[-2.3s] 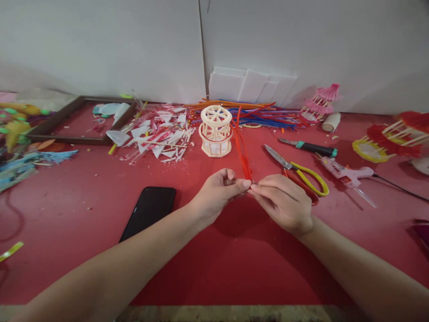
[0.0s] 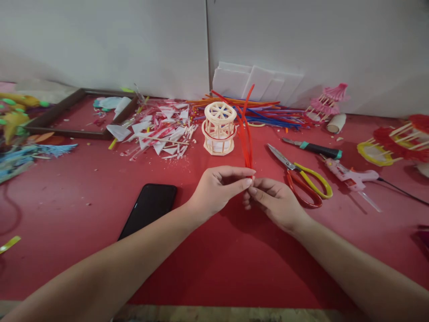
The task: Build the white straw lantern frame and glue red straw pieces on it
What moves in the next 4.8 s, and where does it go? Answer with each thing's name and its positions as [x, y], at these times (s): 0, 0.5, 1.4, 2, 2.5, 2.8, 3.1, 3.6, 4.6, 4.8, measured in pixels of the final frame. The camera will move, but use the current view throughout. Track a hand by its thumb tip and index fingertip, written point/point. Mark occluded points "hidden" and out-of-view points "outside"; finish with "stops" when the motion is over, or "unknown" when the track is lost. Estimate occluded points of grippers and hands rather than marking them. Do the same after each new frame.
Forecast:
bunch of long red straws: [247, 140] [258, 117] [256, 144] [258, 149] [260, 150] [262, 151] [264, 147] [265, 143] [257, 132] [263, 127]
scissors with red and yellow handles: [300, 174] [299, 174] hidden hidden hidden [320, 225] [314, 225] [315, 225] [304, 191] [307, 188]
left hand: [256, 184]/[256, 176] [255, 185]/[259, 178] [255, 191]/[258, 182] [258, 198]/[261, 187] [259, 201]/[260, 190] [258, 201]/[261, 191] [258, 203]/[261, 193] [261, 204]/[264, 191] [252, 190]/[259, 175] [254, 195]/[265, 181]
right hand: [250, 188]/[246, 192] [306, 185]/[311, 188] unknown

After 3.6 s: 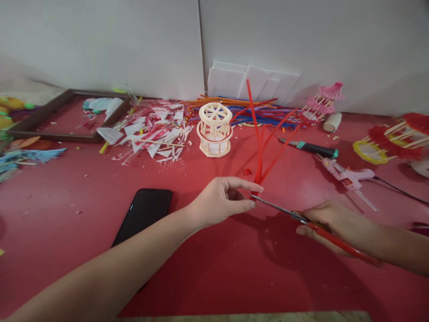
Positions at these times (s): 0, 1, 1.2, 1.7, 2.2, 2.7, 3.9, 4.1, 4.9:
white straw lantern frame: [215, 130] [215, 130] [215, 130] [215, 130] [215, 130] [215, 130] [213, 129] [213, 129] [229, 153]
bunch of long red straws: [261, 145] [254, 134] [260, 128] [272, 100] [255, 132] stops
scissors with red and yellow handles: [313, 226] [302, 193] [298, 187] stops
pink hot glue gun: [345, 175] [345, 175] [345, 175] [345, 175] [345, 175] [345, 175] [345, 175] [345, 175] [326, 200]
left hand: [258, 207]/[261, 193] [250, 193]/[257, 178] [252, 198]/[262, 184] [245, 182]/[242, 164] [245, 182]/[238, 164] [238, 183]/[240, 166] [222, 151]/[188, 116] [224, 150]/[195, 115] [244, 184]/[223, 147]
right hand: [296, 229]/[313, 238] [296, 186]/[294, 182] [267, 161]/[261, 176] [257, 131]/[264, 142] [242, 180]/[238, 168] [252, 176]/[245, 176] [360, 158]/[344, 152] unknown

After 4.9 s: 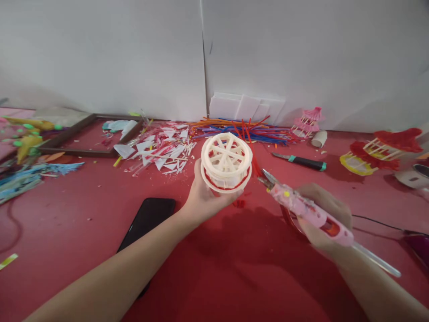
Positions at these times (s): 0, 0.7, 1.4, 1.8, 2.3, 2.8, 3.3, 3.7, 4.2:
white straw lantern frame: [227, 164] [234, 174] [234, 173] [234, 173] [214, 158] [218, 161] [215, 157] [215, 158] [222, 164]
scissors with red and yellow handles: [285, 195] [285, 195] [285, 195] [285, 195] [285, 195] [293, 172] [305, 176] stops
pink hot glue gun: [320, 203] [305, 221] [305, 220] [305, 220] [296, 187] [297, 173] [304, 204] stops
left hand: [241, 191]/[222, 160] [241, 202]/[223, 159] [240, 204]/[222, 157] [241, 203]/[222, 159] [233, 183]/[210, 151] [235, 187]/[217, 152] [226, 173]/[218, 153] [228, 178]/[214, 154] [234, 184]/[221, 163]

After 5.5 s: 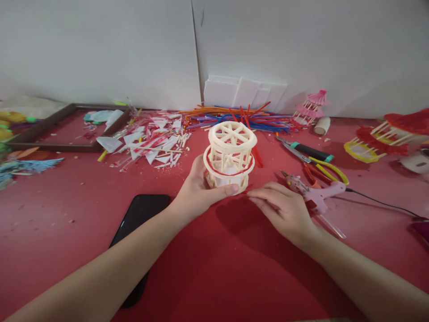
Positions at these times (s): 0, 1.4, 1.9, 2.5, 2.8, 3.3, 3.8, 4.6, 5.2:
white straw lantern frame: [229, 158] [244, 167] [245, 166] [248, 169] [248, 169] [248, 170] [249, 170] [249, 170] [231, 156]
short red straw piece: hidden [263, 192] [262, 191] [263, 193] [263, 194] [263, 196] [263, 198] [263, 196] [239, 178]
left hand: [239, 187]/[220, 156] [249, 198]/[221, 162] [251, 201]/[223, 162] [255, 206]/[227, 161] [253, 206]/[225, 161] [252, 208]/[226, 161] [252, 210]/[229, 162] [252, 210]/[229, 163] [243, 187]/[233, 151]
right hand: [256, 199]/[248, 197] [271, 198]/[264, 194] [268, 200]/[262, 191] [271, 205]/[264, 199] [273, 204]/[265, 203] [274, 202]/[265, 205] [270, 205]/[265, 207] [266, 205]/[263, 202] [328, 180]/[333, 148]

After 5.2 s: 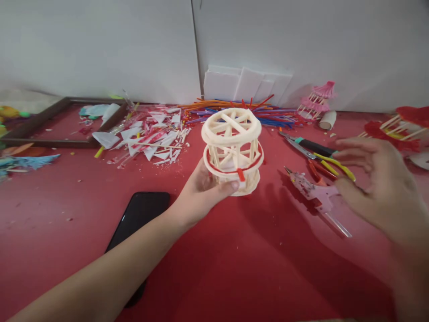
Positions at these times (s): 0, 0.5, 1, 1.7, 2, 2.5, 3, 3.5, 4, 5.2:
white straw lantern frame: [233, 152] [224, 152] [233, 154] [240, 158] [241, 158] [239, 157] [237, 156] [211, 143] [222, 148] [232, 153]
pink hot glue gun: [316, 191] [314, 182] [319, 219] [321, 221] [322, 220] [324, 219] [324, 219] [298, 185] [303, 181] [303, 181]
short red straw piece: [241, 175] [216, 169] [231, 190] [237, 195] [237, 195] [236, 194] [234, 192] [215, 170] [224, 177] [233, 186]
left hand: [246, 185]/[235, 147] [250, 190]/[243, 158] [254, 195]/[231, 153] [256, 202]/[225, 142] [254, 201]/[225, 142] [258, 199]/[223, 136] [253, 195]/[220, 139] [243, 173]/[213, 133] [248, 180]/[215, 136] [253, 186]/[219, 137]
right hand: [334, 177]/[341, 144] [329, 185]/[319, 168] [297, 213]/[300, 205] [303, 212]/[301, 208] [303, 209]/[305, 210] [304, 211]/[307, 213] [304, 212]/[307, 211] [304, 195]/[298, 177] [269, 196]/[266, 192] [261, 196]/[258, 199]

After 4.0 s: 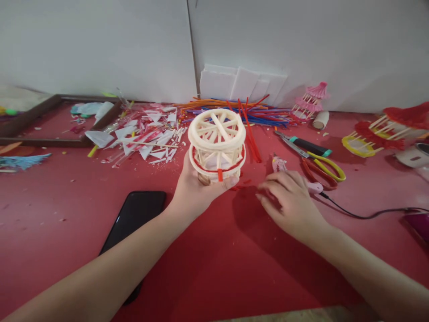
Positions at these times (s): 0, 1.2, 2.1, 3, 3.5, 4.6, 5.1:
white straw lantern frame: [217, 147] [227, 151] [227, 150] [232, 153] [241, 161] stops
short red straw piece: [220, 175] [228, 184] [228, 183] [232, 187] [238, 195] stops
left hand: [243, 178]/[211, 135] [248, 184]/[215, 136] [247, 184]/[215, 140] [249, 190]/[218, 142] [249, 194]/[226, 147] [255, 204]/[225, 140] [255, 205]/[228, 145]
right hand: [264, 194]/[261, 190] [257, 194]/[253, 196] [264, 194]/[267, 207] [265, 187]/[266, 190] [261, 189]/[263, 191] [264, 196]/[258, 190] [267, 194]/[256, 189]

